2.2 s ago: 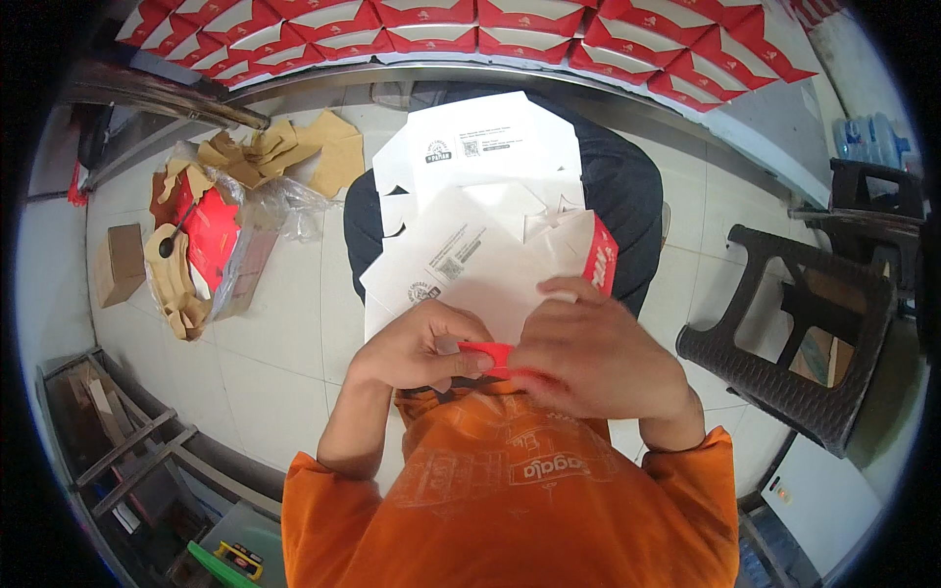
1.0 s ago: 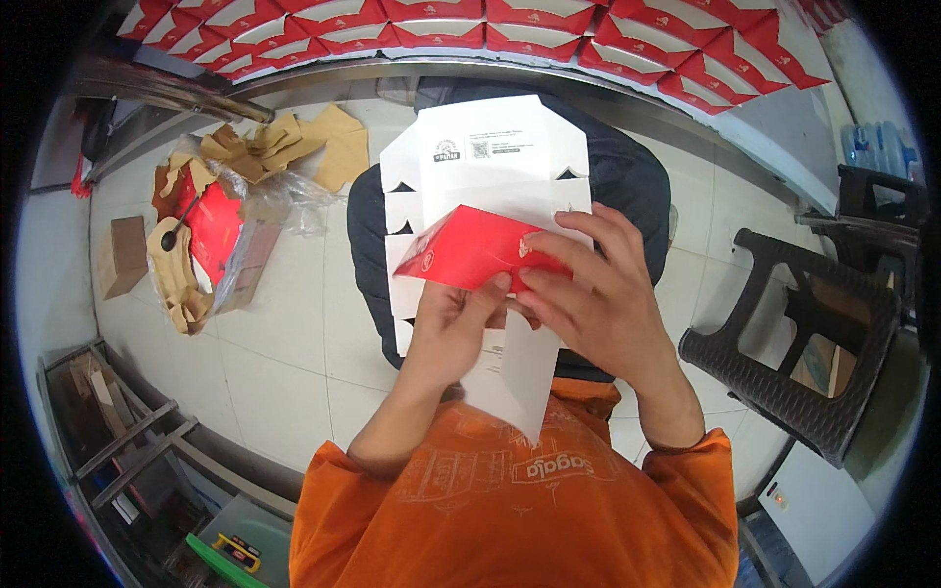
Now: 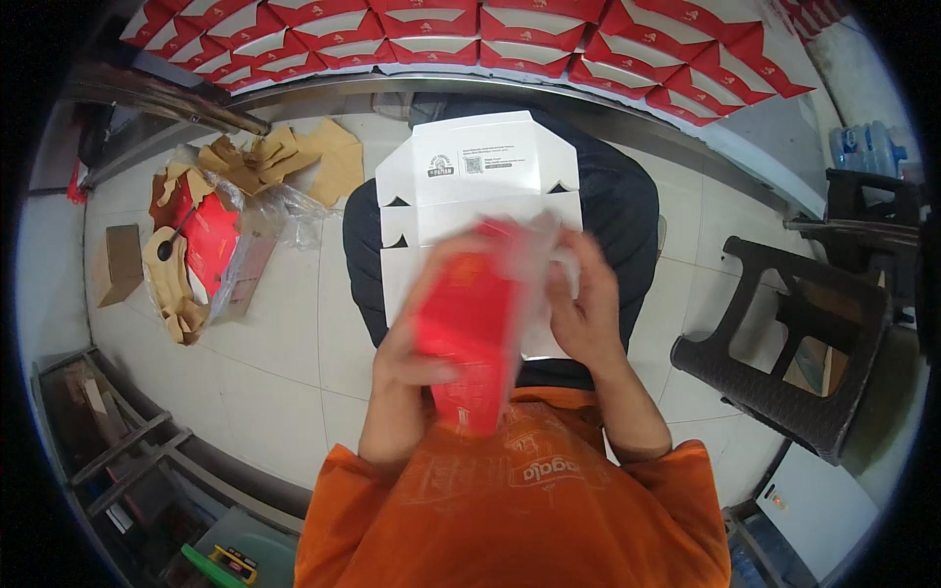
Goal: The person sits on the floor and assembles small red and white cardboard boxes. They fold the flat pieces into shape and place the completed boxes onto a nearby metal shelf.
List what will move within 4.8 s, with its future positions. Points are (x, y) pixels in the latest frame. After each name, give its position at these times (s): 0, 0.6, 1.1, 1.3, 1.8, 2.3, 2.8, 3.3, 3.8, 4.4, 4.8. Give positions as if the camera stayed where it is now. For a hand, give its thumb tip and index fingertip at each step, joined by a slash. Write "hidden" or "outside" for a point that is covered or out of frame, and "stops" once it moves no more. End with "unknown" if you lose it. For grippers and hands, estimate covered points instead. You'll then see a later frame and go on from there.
red and white cardboard box: (478, 320) (461, 331) (533, 284) (498, 311) outside outside stops
red and white cardboard box: (478, 191) (478, 191) (478, 191) (478, 191) (478, 191) (473, 261) (528, 206) (552, 233) (584, 290) (531, 262) (524, 297)
left hand: (449, 373)/(476, 238) (370, 391)/(439, 219) (475, 263)/(460, 232) (452, 239)/(460, 216) (592, 271)/(546, 211) (538, 281)/(551, 278) (528, 258)/(529, 242) (542, 302)/(530, 263) (490, 337)/(485, 334) (408, 411)/(417, 370) (488, 371)/(492, 371)
right hand: (545, 265)/(535, 239) (528, 300)/(526, 256) (598, 271)/(602, 238) (550, 377)/(543, 317) outside (600, 223)/(632, 174) (542, 358)/(566, 293) (561, 317)/(569, 301) (558, 299)/(563, 274) (612, 313)/(629, 222) (534, 420)/(545, 400)

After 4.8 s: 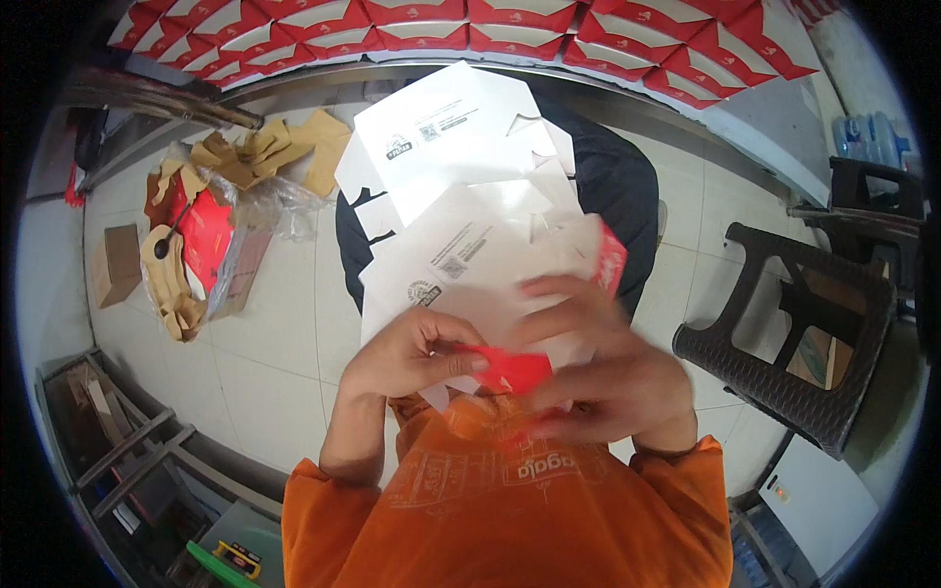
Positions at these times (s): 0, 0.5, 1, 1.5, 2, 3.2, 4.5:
red and white cardboard box: (493, 294) (488, 300) (487, 293) (487, 273) (432, 305) (796, 0) hidden
red and white cardboard box: (456, 147) (456, 147) (456, 147) (456, 147) (456, 147) (456, 147) (475, 200)
left hand: (482, 362)/(486, 361) (501, 371)/(510, 348) (488, 284)/(493, 255) (518, 293)/(505, 251) (395, 330)/(402, 244) (576, 240)/(533, 188) (523, 235)/(531, 232)
right hand: (527, 412)/(537, 391) (526, 350)/(551, 328) (530, 335)/(532, 293) (553, 311)/(532, 249) (529, 278)/(520, 265) (771, 74)/(844, 40) (650, 151)/(690, 113)

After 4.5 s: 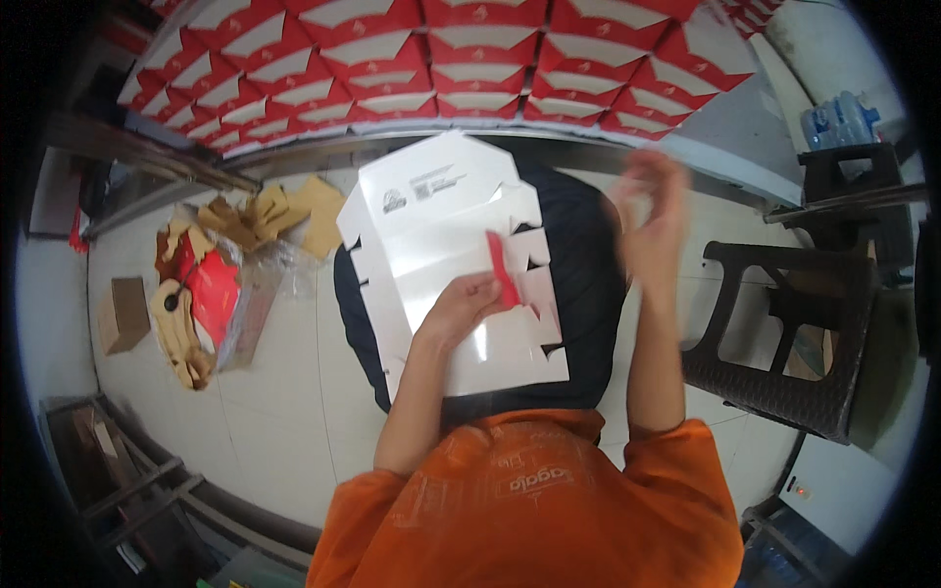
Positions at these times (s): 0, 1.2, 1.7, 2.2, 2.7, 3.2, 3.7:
red and white cardboard box: (448, 257) (452, 341) (447, 310) (437, 320) (420, 322) (419, 326) (399, 329)
left hand: (503, 284)/(512, 280) (437, 373)/(440, 384) (407, 419)/(406, 395) (473, 385)/(481, 382) (480, 407)/(482, 402) (479, 404)/(479, 388) (478, 376)/(474, 373)
right hand: (603, 193)/(638, 149) (495, 354)/(497, 320) (558, 341)/(557, 250) (508, 400)/(507, 384) (496, 397)/(498, 384) (500, 367)/(505, 351) (512, 361)/(509, 340)

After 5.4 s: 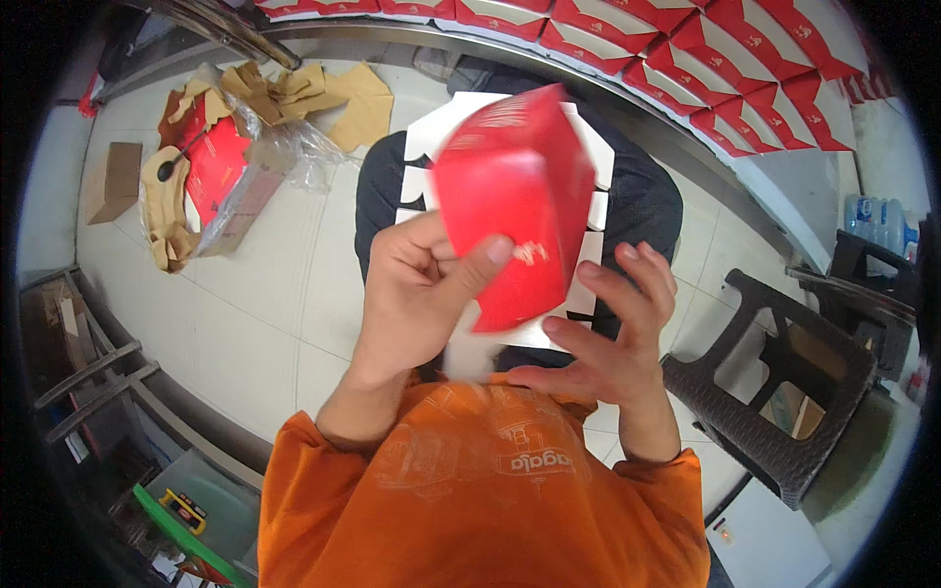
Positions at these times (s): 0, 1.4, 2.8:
red and white cardboard box: (512, 213) (521, 254) (513, 345)
left hand: (504, 247)/(515, 236) (533, 254)/(536, 225) (507, 349)/(538, 221)
right hand: (519, 373)/(550, 328) (576, 271)/(598, 227) (614, 306)/(551, 261)

